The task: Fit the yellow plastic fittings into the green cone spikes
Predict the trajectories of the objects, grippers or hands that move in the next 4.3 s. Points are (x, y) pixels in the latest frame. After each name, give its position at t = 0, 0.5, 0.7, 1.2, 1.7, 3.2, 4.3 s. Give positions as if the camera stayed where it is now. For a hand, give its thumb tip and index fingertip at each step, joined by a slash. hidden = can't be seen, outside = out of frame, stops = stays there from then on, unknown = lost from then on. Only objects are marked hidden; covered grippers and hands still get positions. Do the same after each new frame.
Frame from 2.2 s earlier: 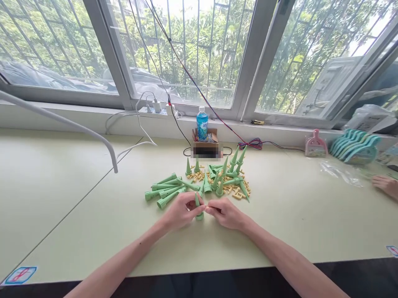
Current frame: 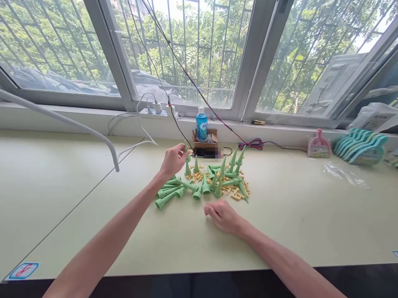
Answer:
green cone spike: (190, 186) (190, 186) (190, 186) (190, 186) hidden (188, 175) (206, 191)
left hand: (191, 151)/(189, 152) (191, 156)/(189, 159) (193, 156)/(189, 160) (192, 159)/(188, 156) (197, 179)/(192, 190) (198, 181)/(198, 188) (206, 195)/(208, 186)

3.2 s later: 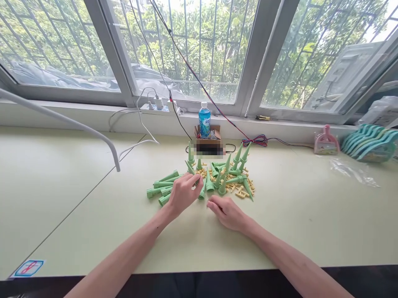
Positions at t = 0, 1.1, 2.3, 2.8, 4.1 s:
green cone spike: (192, 171) (210, 188) (209, 187) (211, 193) (211, 195)
left hand: (201, 178)/(201, 185) (210, 193)/(212, 183) (213, 200)/(207, 203) (211, 189)/(209, 190) (211, 191)/(214, 190)
right hand: (209, 202)/(212, 212) (209, 206)/(213, 210) (232, 182)/(236, 189) (231, 187)/(230, 190) (229, 187)/(225, 187)

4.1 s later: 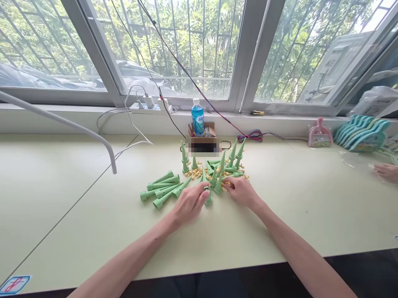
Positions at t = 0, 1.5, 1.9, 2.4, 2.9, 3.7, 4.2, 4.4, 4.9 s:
green cone spike: (207, 195) (208, 195) (208, 195) (207, 191) (207, 191) (208, 194) (207, 196) (208, 196) (206, 185)
yellow plastic fitting: hidden hidden (224, 182) (225, 177) (220, 183) (213, 193) (217, 188) stops
left hand: (207, 190)/(211, 188) (207, 191)/(211, 190) (209, 191)/(211, 188) (209, 192)/(204, 200) (211, 193)/(209, 189) (208, 193)/(208, 197) (202, 186)/(205, 189) (209, 191)/(209, 186) (211, 195)/(203, 201)
right hand: (226, 185)/(222, 185) (226, 185)/(222, 185) (224, 182)/(225, 185) (226, 181)/(224, 181) (221, 186)/(221, 186) (212, 197)/(213, 189) (217, 190)/(217, 194) (218, 188)/(218, 192) (219, 187)/(219, 191)

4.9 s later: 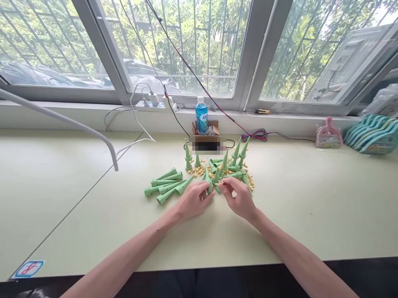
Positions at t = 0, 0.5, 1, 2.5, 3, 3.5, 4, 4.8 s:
green cone spike: (208, 183) (206, 187) (207, 188) (207, 187) (207, 186) (207, 185) (209, 186) (217, 182)
yellow plastic fitting: (220, 183) (220, 183) (216, 186) (214, 189) (214, 188) (213, 188) (213, 190) (223, 180)
left hand: (213, 192)/(205, 199) (210, 178)/(202, 187) (210, 179)/(203, 188) (212, 184)/(199, 193) (211, 186)/(200, 195) (210, 188)/(200, 197) (212, 192)/(207, 197) (204, 181)/(208, 184)
right hand: (221, 185)/(221, 189) (221, 185)/(220, 189) (219, 187)/(218, 191) (215, 191)/(214, 197) (213, 191)/(215, 199) (213, 191)/(215, 199) (211, 190)/(215, 199) (225, 181)/(224, 187)

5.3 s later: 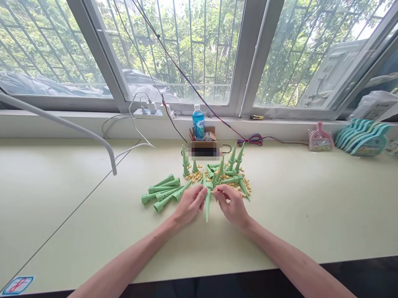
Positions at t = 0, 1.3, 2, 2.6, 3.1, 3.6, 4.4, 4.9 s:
green cone spike: (208, 199) (211, 194) (210, 196) (210, 191) (211, 190) (213, 190) (212, 195) (213, 198)
left hand: (207, 188)/(201, 202) (210, 195)/(215, 190) (205, 187)/(209, 212) (211, 193)/(203, 207) (212, 197)/(212, 201) (211, 198)/(218, 194) (211, 190)/(210, 208) (215, 199)/(207, 200)

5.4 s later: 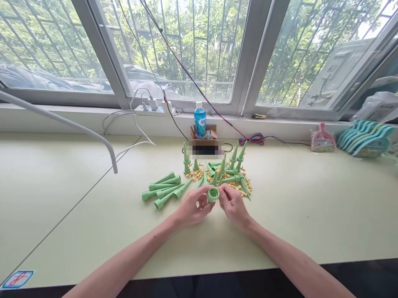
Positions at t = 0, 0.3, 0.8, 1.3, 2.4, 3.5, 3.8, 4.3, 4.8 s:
green cone spike: (213, 195) (212, 196) (215, 192) (212, 195) (212, 191) (218, 188) (211, 196) (213, 196) (217, 189)
left hand: (214, 203)/(219, 192) (210, 200)/(218, 193) (206, 188)/(205, 206) (211, 194)/(210, 213) (214, 202)/(216, 199) (208, 187)/(205, 197) (211, 190)/(209, 204) (216, 201)/(216, 194) (209, 192)/(206, 198)
right hand: (219, 189)/(221, 200) (218, 188)/(220, 199) (224, 187)/(222, 195) (219, 189)/(219, 197) (218, 188)/(218, 195) (227, 183)/(224, 193) (219, 190)/(218, 200) (220, 189)/(221, 200) (224, 186)/(224, 196)

